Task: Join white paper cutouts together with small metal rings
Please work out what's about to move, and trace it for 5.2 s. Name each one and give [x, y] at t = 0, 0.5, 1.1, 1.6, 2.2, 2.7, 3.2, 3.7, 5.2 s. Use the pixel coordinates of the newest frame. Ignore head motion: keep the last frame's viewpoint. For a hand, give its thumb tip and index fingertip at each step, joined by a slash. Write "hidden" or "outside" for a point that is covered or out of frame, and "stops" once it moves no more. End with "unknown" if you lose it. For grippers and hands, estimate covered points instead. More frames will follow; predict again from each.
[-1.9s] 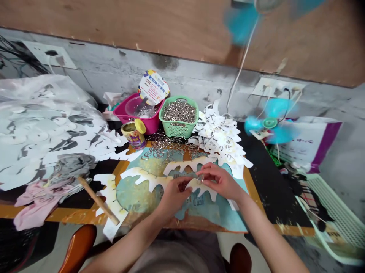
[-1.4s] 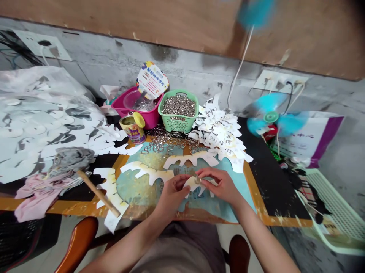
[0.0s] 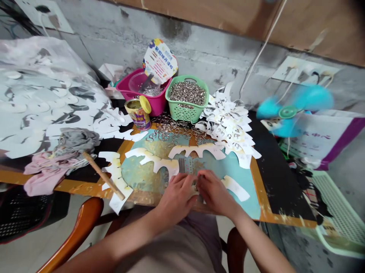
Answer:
white notched paper cutout: [220, 184] [222, 185] [221, 189] [218, 188] [218, 193] [215, 193] [215, 194] [218, 191] [216, 196]
small metal ring: [195, 184] [195, 185] [195, 186] [198, 187] [198, 187] [198, 188] hidden hidden [199, 192]
left hand: [193, 194]/[198, 183] [199, 191]/[199, 191] [196, 193]/[197, 195] [196, 190]/[197, 194] [196, 192]/[197, 196] [196, 193]/[195, 197] [196, 192]/[198, 196] [196, 191]/[197, 195] [198, 199]/[198, 201]
right hand: [201, 187]/[197, 191] [204, 194]/[199, 194] [199, 191]/[196, 193] [206, 198]/[203, 201] [202, 191]/[202, 194] [207, 191]/[200, 177] [202, 190]/[194, 176] [203, 195]/[201, 180] [238, 192]/[238, 181]

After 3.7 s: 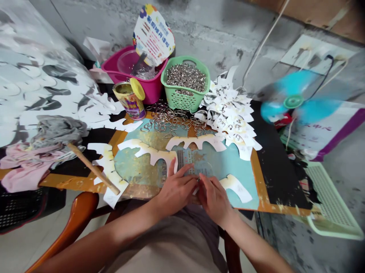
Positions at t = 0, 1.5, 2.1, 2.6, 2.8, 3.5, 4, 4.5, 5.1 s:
white notched paper cutout: [219, 184] [215, 188] [216, 189] [215, 188] [212, 187] [215, 188] [215, 188] [218, 188] [216, 191]
left hand: [196, 184]/[197, 187] [198, 191]/[197, 193] [199, 189]/[199, 183] [192, 185]/[196, 183] [184, 181]/[190, 178] [194, 187]/[200, 184] [195, 187]/[195, 192] [197, 187]/[202, 181] [198, 187]/[199, 190]
right hand: [203, 187]/[201, 173] [239, 184]/[239, 172] [240, 193]/[235, 178] [238, 192]/[238, 174] [239, 192]/[239, 174] [246, 190]/[237, 175] [202, 186]/[197, 187] [203, 191]/[200, 191] [209, 190]/[199, 186]

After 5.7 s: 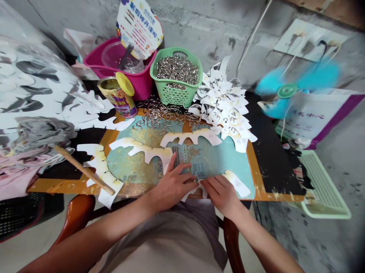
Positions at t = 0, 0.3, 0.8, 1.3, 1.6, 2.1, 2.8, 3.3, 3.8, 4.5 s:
left hand: [194, 183]/[198, 186] [195, 185]/[198, 186] [190, 185]/[197, 185] [194, 181]/[200, 182] [187, 180]/[192, 183] [190, 182]/[204, 180] [187, 179]/[192, 184] [181, 185]/[200, 179] [187, 185]/[196, 182] [192, 183]/[188, 188]
right hand: [207, 187]/[201, 184] [213, 190]/[204, 179] [207, 192]/[202, 177] [205, 193]/[202, 179] [203, 194]/[197, 180] [201, 198]/[191, 187] [199, 191]/[190, 178] [198, 191]/[190, 177] [200, 190]/[194, 176] [198, 185]/[198, 189]

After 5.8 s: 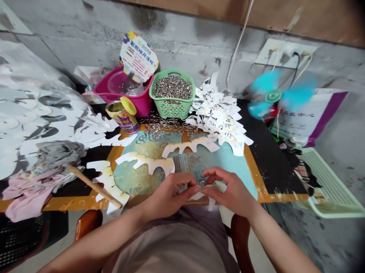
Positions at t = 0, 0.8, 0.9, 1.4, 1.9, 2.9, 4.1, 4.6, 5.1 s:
white notched paper cutout: [212, 190] [204, 191] [205, 190] [206, 193] [203, 185] [190, 183] [204, 183] [205, 186] [215, 187]
small metal ring: [201, 184] [198, 184] [199, 182] [200, 184] [195, 172] hidden hidden hidden [212, 171]
small metal ring: hidden hidden hidden hidden hidden [187, 133] [202, 173] [203, 176] [220, 184]
left hand: [200, 187]/[196, 196] [191, 182]/[191, 192] [187, 180]/[193, 188] [200, 186]/[189, 198] [183, 172]/[185, 181] [191, 184]/[183, 183] [200, 176]/[192, 173] [202, 180]/[194, 178] [219, 208]/[211, 186]
right hand: [202, 189]/[203, 185] [198, 194]/[202, 198] [198, 192]/[201, 196] [200, 180]/[202, 185] [197, 165]/[195, 169] [186, 134]/[187, 133] [208, 175]/[206, 173] [208, 177]/[205, 177] [226, 186]/[224, 190]

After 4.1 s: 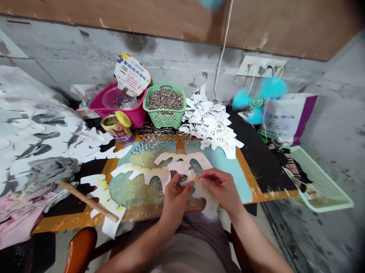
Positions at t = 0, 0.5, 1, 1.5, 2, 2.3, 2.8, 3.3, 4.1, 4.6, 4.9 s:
white notched paper cutout: [200, 188] [200, 190] [209, 191] [204, 197] [211, 193] [208, 197] [212, 197] [214, 198] [212, 198] [213, 200] [215, 201]
small metal ring: [197, 178] [198, 181] [215, 187] [202, 185] [204, 186] [206, 187] [208, 189] [211, 193] [208, 189] [208, 193] [207, 195]
left hand: [195, 181]/[188, 179] [197, 184]/[190, 184] [213, 210]/[205, 190] [198, 194]/[206, 177] [202, 191]/[208, 196] [203, 190]/[205, 198] [205, 192]/[206, 196] [209, 195]/[208, 197] [205, 187]/[209, 186] [211, 197]/[211, 193] [203, 199]/[211, 194]
right hand: [202, 179]/[200, 177] [202, 182]/[200, 182] [220, 188]/[218, 192] [207, 189]/[206, 193] [215, 196]/[208, 189] [209, 192]/[204, 193] [214, 194]/[208, 189] [218, 197]/[212, 196] [219, 205]/[213, 186] [218, 205]/[212, 189] [216, 211]/[207, 198]

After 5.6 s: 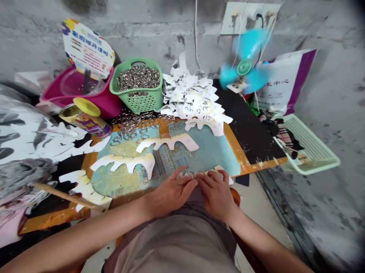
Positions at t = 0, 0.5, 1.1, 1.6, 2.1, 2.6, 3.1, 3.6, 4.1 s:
white notched paper cutout: [205, 176] [203, 177] [205, 176] [200, 179] [197, 179] [205, 177] [202, 179] [203, 179] [199, 180]
left hand: [189, 185]/[197, 182] [192, 172]/[191, 174] [193, 177]/[192, 179] [189, 174]/[193, 173] [192, 170]/[194, 172] [192, 181]/[196, 180] [189, 180]/[194, 179] [190, 174]/[196, 170] [188, 175]/[194, 172]
right hand: [203, 190]/[192, 179] [204, 193]/[192, 178] [202, 193]/[193, 179] [201, 187]/[194, 176] [199, 188]/[193, 178] [199, 188]/[194, 177] [199, 186]/[194, 174] [199, 187]/[193, 174] [194, 179]/[195, 181]

